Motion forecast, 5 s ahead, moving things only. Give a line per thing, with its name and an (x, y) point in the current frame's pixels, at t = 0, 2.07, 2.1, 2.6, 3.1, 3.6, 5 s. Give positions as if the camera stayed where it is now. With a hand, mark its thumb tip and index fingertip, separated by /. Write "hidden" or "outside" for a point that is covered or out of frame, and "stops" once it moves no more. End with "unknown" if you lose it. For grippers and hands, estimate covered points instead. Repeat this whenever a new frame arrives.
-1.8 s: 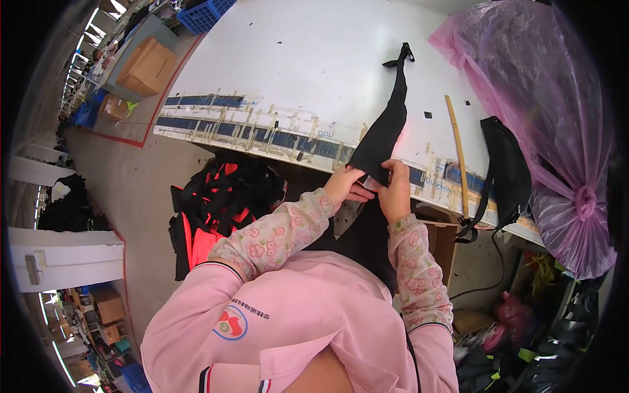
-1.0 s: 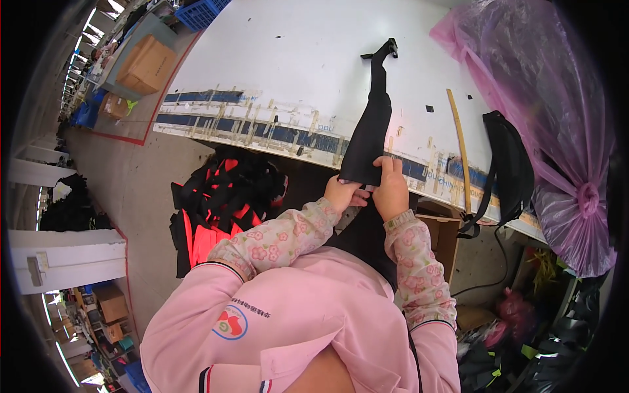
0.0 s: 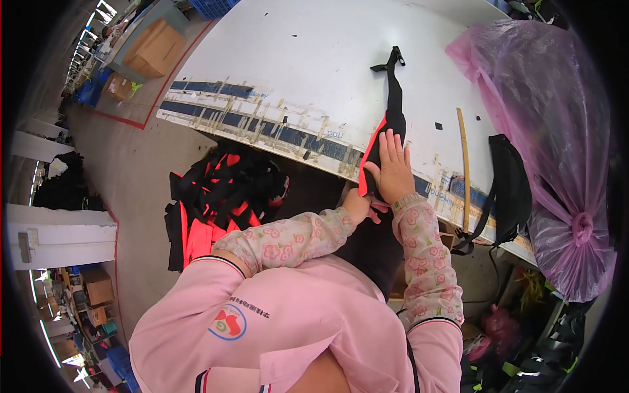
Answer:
wooden stick: (465, 169) (411, 201) (403, 218) (399, 241) (382, 212) (389, 223) (387, 226)
left hand: (374, 193)/(381, 191) (373, 191)/(381, 195) (372, 191)/(381, 196) (378, 197)/(386, 205) (381, 202)/(383, 206) (380, 205)/(384, 207) (380, 197)/(388, 208)
right hand: (367, 164)/(387, 134) (437, 263)/(431, 264) (432, 278)/(425, 279) (412, 281)/(407, 288) (383, 222)/(378, 233) (392, 261)/(385, 271) (389, 278)/(385, 288)

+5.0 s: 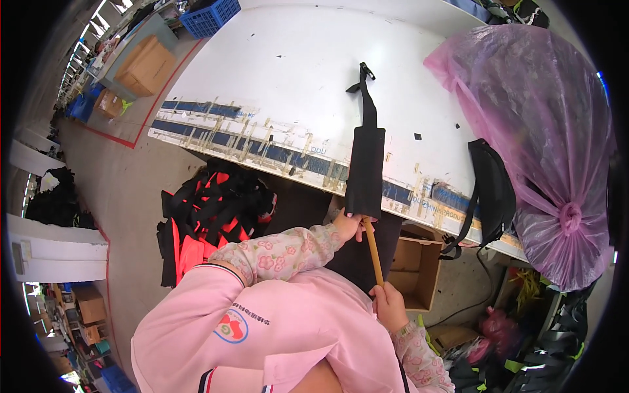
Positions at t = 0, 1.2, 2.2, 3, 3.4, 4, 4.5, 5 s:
black and neon red waist pouch: (367, 172) (349, 158) (340, 168) (379, 151) (392, 159) (379, 163) (376, 172) (369, 174)
wooden stick: (371, 239) (441, 188) stops
dark gray foam insert: hidden hidden (523, 180) (399, 200) (421, 213) (372, 205) hidden hidden
left hand: (365, 212)/(373, 222) (341, 197)/(346, 202) (338, 205)/(343, 212) (387, 183)/(394, 186) (401, 199)/(403, 195) (382, 197)/(388, 196) (369, 211)/(377, 209) (361, 221)/(371, 216)
right hand: (377, 288)/(374, 298) (507, 184)/(507, 181) (532, 179)/(539, 173) (424, 228)/(421, 206) (386, 203)/(391, 199) (384, 212)/(383, 189) (367, 220)/(371, 219) (358, 223)/(358, 215)

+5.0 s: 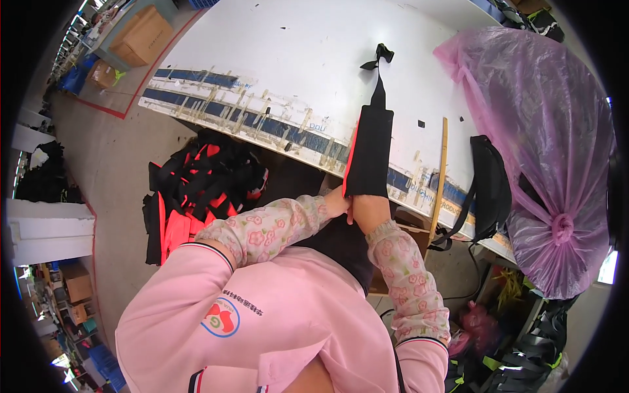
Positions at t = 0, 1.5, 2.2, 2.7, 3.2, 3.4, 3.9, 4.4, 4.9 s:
black and neon red waist pouch: (370, 153) (355, 137) (348, 144) (344, 144) (366, 171) (349, 180) (284, 184) (241, 167) (240, 122)
wooden stick: (441, 182) (441, 182) (441, 182) (441, 182) (441, 182) (441, 182) (447, 172) (448, 143) (391, 173)
left hand: (357, 200)/(367, 196) (347, 168)/(352, 180) (355, 187)/(352, 186) (354, 184)/(355, 196) (339, 151)/(363, 162) (329, 136)/(366, 126) (326, 132)/(334, 114) (273, 100)/(289, 87) (226, 91)/(245, 77)
right hand: (354, 202)/(355, 194) (349, 194)/(349, 172) (339, 131)/(352, 102) (359, 207)/(350, 181) (395, 214)/(399, 199) (377, 224)/(384, 201) (419, 183)/(435, 166) (444, 201)/(447, 188) (430, 224)/(427, 223)

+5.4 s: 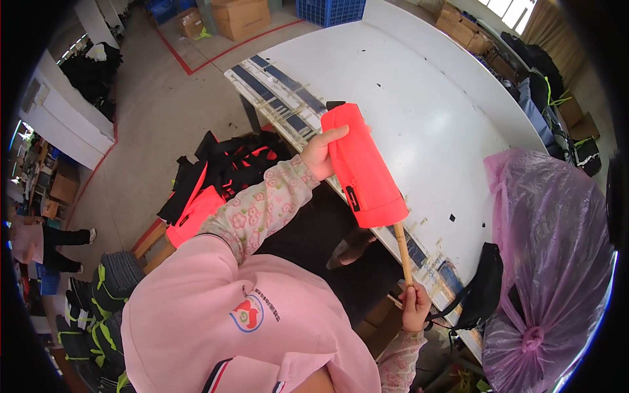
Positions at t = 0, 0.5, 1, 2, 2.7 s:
black and neon red waist pouch: (364, 165) (381, 189) (270, 145) (197, 179) (182, 204)
wooden stick: (403, 248) (384, 238) (365, 228) (445, 230) (454, 231)
left hand: (348, 127)/(362, 124) (383, 166)/(390, 155) (275, 103)/(292, 91) (213, 180)/(209, 162) (261, 214)/(262, 215)
right hand: (412, 288)/(407, 286) (397, 252)/(391, 256) (408, 267)/(401, 266) (451, 267)/(448, 267) (455, 267)/(450, 268)

